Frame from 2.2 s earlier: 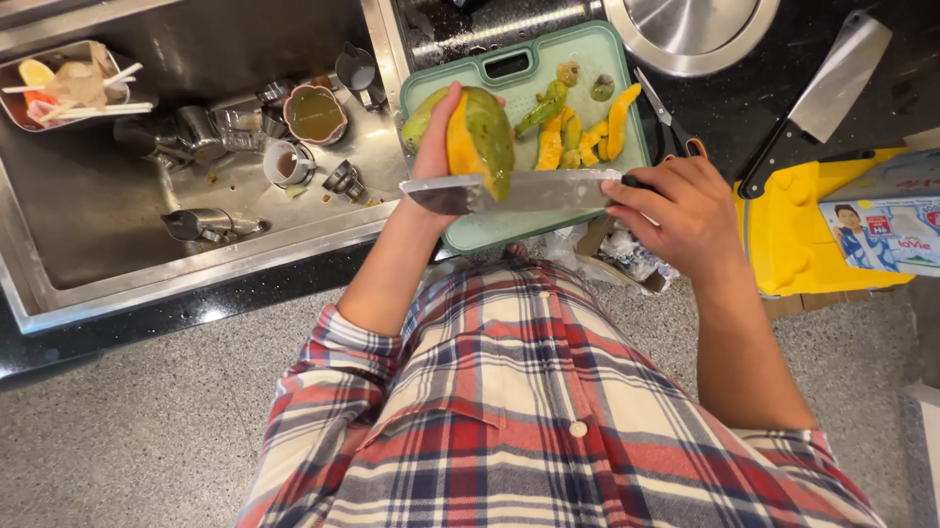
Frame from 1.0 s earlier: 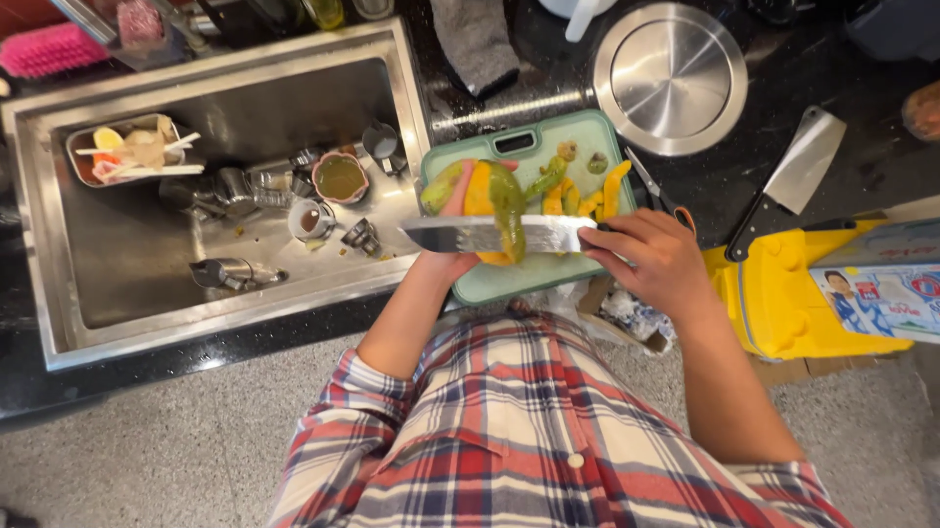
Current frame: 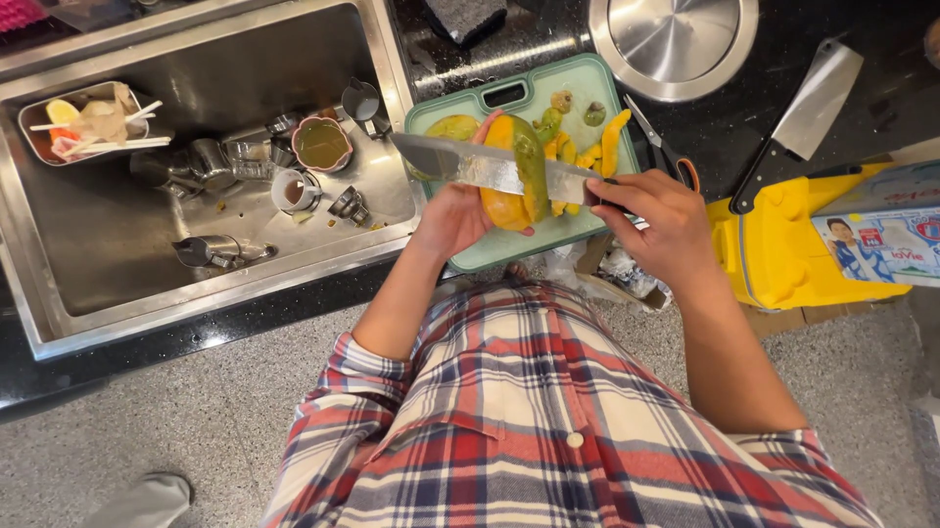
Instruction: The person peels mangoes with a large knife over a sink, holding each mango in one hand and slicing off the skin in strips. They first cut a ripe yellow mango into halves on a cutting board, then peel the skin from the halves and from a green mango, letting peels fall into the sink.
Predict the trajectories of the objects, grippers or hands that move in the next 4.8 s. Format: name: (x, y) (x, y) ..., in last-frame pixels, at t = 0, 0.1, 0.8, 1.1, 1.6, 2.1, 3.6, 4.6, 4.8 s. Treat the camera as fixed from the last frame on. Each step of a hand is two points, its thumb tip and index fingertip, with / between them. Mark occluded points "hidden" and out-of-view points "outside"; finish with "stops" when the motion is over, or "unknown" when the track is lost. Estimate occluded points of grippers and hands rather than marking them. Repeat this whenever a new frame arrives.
yellow-fleshed mango: (513, 172) (510, 171) (503, 188) (510, 192) (495, 184) (508, 188) (498, 185) (485, 169) (486, 168)
large black-handled kitchen knife: (532, 176) (529, 176) (514, 202) (498, 195) (534, 182) (521, 173) (580, 113) (499, 233) (498, 232)
left hand: (482, 188)/(497, 112) (496, 219)/(491, 111) (529, 223)/(497, 134) (538, 232)/(507, 132) (515, 219)/(491, 142) (521, 222)/(508, 139) (478, 158)/(504, 156) (449, 122)/(502, 136) (447, 121)/(502, 136)
right hand: (593, 211)/(595, 186) (592, 210)/(593, 186) (573, 229)/(570, 204) (563, 225)/(561, 198) (589, 217)/(588, 191) (583, 205)/(581, 175) (603, 156)/(607, 136) (559, 252)/(561, 225) (558, 252)/(560, 225)

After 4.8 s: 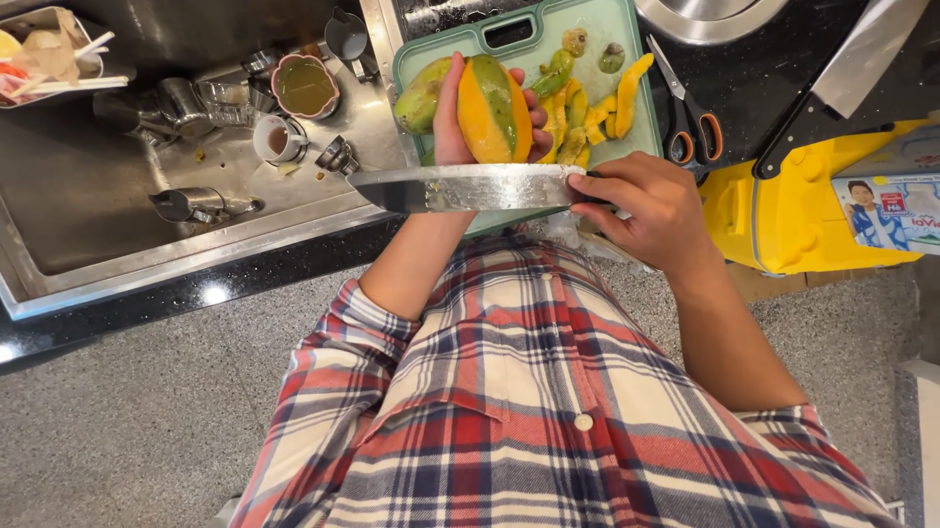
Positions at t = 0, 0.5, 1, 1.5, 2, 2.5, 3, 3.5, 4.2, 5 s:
yellow-fleshed mango: (493, 113) (481, 116) (534, 130) (517, 128) (513, 130) (516, 140) (522, 143) (517, 145) (516, 147) (445, 165)
large black-handled kitchen knife: (507, 188) (515, 182) (490, 159) (500, 168) (519, 162) (543, 147) (527, 132) (538, 115) (553, 92) (615, 61)
long green mango peel strip: hidden hidden hidden (538, 130) (525, 138) (537, 145) (553, 152) (571, 135) (582, 127) (586, 65)
left hand: (450, 54)/(514, 75) (440, 58)/(505, 88) (489, 112)/(540, 62) (540, 202)/(517, 69) (519, 191)/(523, 65) (530, 195)/(534, 91) (536, 196)/(546, 115) (536, 185)/(531, 109) (541, 184)/(530, 111) (402, 146)/(451, 111)
right hand: (572, 211)/(577, 180) (578, 204)/(584, 171) (569, 185)/(578, 152) (575, 198)/(576, 162) (591, 195)/(598, 163) (607, 184)/(616, 154) (599, 174)/(603, 140) (609, 156)/(608, 126) (602, 137)/(608, 116) (659, 97)/(696, 47)

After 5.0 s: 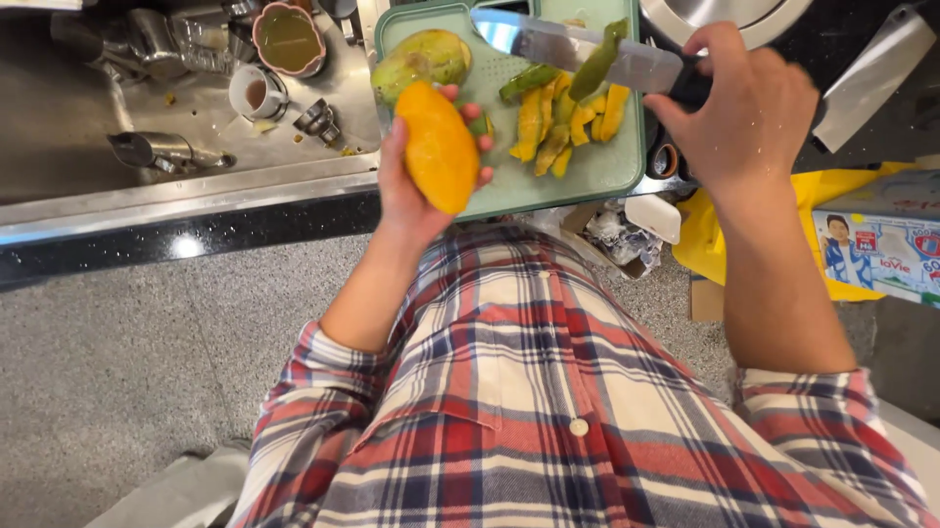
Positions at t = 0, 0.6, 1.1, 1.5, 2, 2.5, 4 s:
yellow-fleshed mango: (438, 147) (463, 171) (475, 168) (394, 135) (388, 135) (402, 127) (423, 128)
large black-handled kitchen knife: (620, 62) (635, 59) (613, 108) (543, 133) (527, 160) (546, 143) (472, 101)
bunch of mango peels: (560, 117) (560, 117) (560, 117) (560, 117) (560, 117) (560, 117) (588, 76)
long green mango peel strip: (598, 62) (600, 64) (478, 45) stops
left hand: (394, 121)/(449, 91) (461, 148)/(488, 130) (475, 143)/(503, 129) (366, 104)/(407, 89) (360, 101)/(398, 89) (384, 91)/(424, 84) (406, 91)/(448, 86)
right hand: (658, 104)/(701, 59) (704, 100)/(722, 69) (640, 134)/(661, 126) (575, 200)/(576, 194) (568, 218)/(571, 217) (581, 189)/(587, 192) (560, 136)/(606, 88)

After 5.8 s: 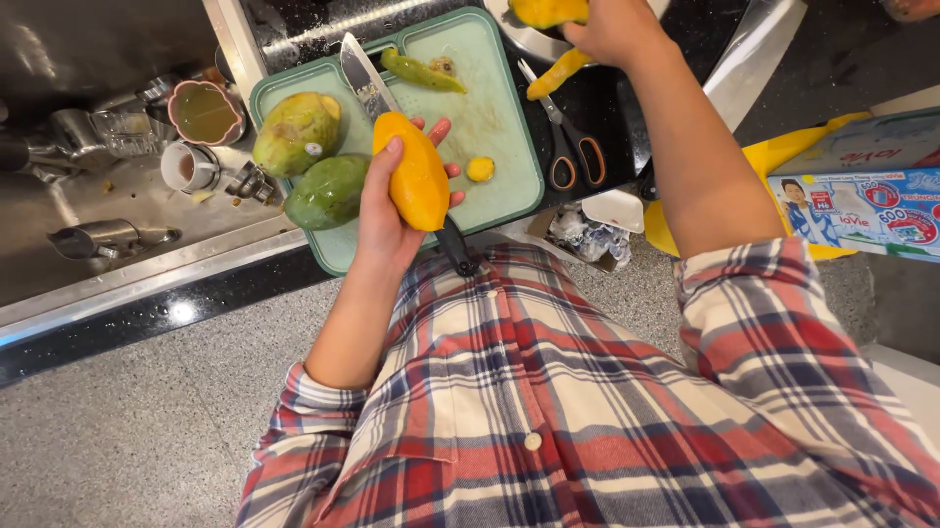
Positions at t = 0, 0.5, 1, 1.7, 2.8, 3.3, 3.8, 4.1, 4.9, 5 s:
yellow-fleshed mango: (413, 170) (412, 169) (407, 173) (402, 173) (409, 171) (402, 177) (401, 161) (364, 147) (403, 140) (410, 143)
large black-handled kitchen knife: (407, 155) (407, 155) (407, 155) (407, 155) (407, 155) (407, 155) (407, 155) (407, 155) (351, 166) (355, 161)
small yellow mango scrap: (480, 170) (480, 170) (480, 170) (480, 170) (499, 130) hidden hidden hidden hidden hidden
left hand: (391, 143)/(418, 123) (391, 141)/(419, 121) (385, 145)/(412, 127) (380, 148)/(406, 127) (385, 145)/(410, 124) (379, 148)/(404, 129) (374, 137)/(404, 117) (307, 133)/(359, 92) (434, 157)/(394, 102) (436, 158)/(406, 105)
right hand: (571, 24)/(588, 7) (580, 77)/(576, 66) unknown

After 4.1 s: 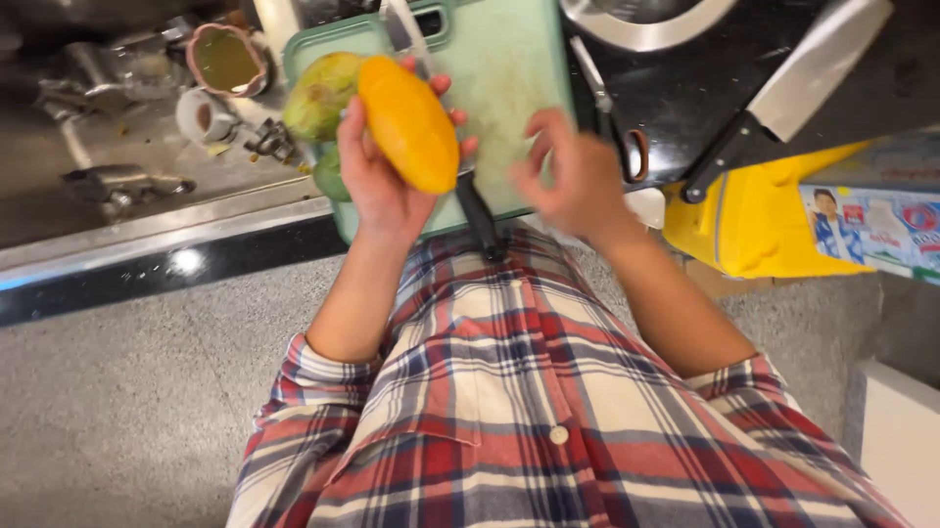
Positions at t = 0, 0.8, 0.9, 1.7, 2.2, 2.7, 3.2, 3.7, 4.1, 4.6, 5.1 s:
yellow-fleshed mango: (408, 125) (445, 121) (451, 124) (463, 131) (463, 136) (462, 137) (462, 132) (460, 107) (456, 94) (472, 106) (494, 107)
large black-handled kitchen knife: (444, 125) (476, 139) (473, 137) (490, 139) (503, 142) (489, 152) (503, 155) (528, 138) (531, 155) (524, 157) (542, 153)
left hand: (351, 102)/(410, 62) (474, 143)/(444, 78) (475, 144)/(454, 83) (482, 146)/(457, 115) (476, 155)/(458, 122) (472, 155)/(456, 120) (475, 149)/(455, 110) (479, 135)/(469, 66) (473, 115)/(437, 54) (474, 95)/(448, 70) (498, 112)/(490, 67)
right hand: (513, 173)/(529, 138) (494, 198)/(513, 161) (493, 200)/(509, 165) (515, 198)/(520, 170) (523, 196)/(529, 162) (515, 210)/(515, 175) (523, 213)/(527, 178) (537, 197)/(541, 169) (539, 210)/(547, 185) (534, 208)/(542, 177) (545, 206)/(554, 175)

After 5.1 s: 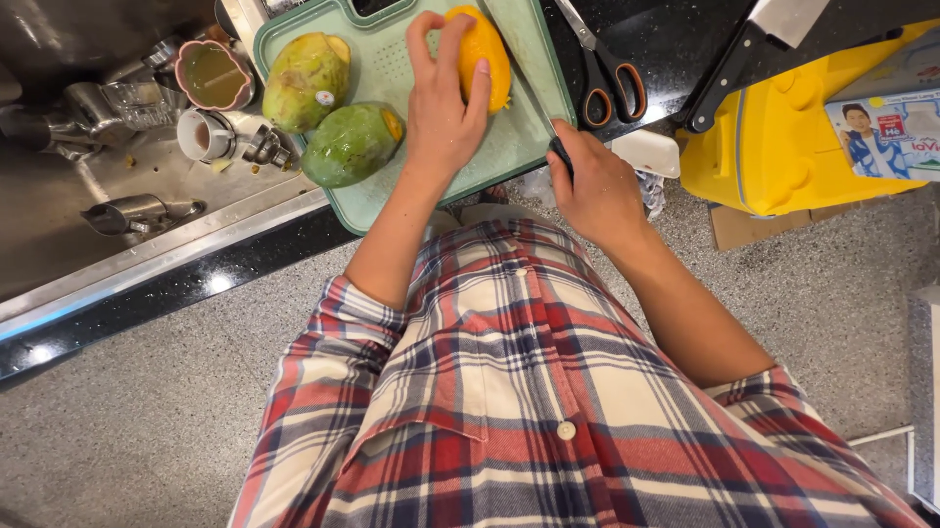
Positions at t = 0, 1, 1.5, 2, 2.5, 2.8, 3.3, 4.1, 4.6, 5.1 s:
large black-handled kitchen knife: (535, 97) (522, 77) (526, 95) (522, 94) (520, 93) (510, 71) (505, 69) (511, 79) (524, 97) (531, 114)
left hand: (484, 64)/(466, 15) (490, 65)/(470, 28) (491, 64)/(470, 28) (494, 63)/(476, 27) (494, 62)/(473, 28) (492, 60)/(472, 30) (485, 57)/(465, 29) (490, 61)/(468, 36) stops
right hand: (552, 157)/(557, 123) (541, 140)/(544, 99) (545, 158)/(547, 121) (539, 154)/(541, 112) (539, 153)/(540, 109) (528, 131)/(530, 87) (524, 132)/(525, 88) (534, 141)/(536, 104) (542, 152)/(544, 118) (548, 168)/(552, 134)

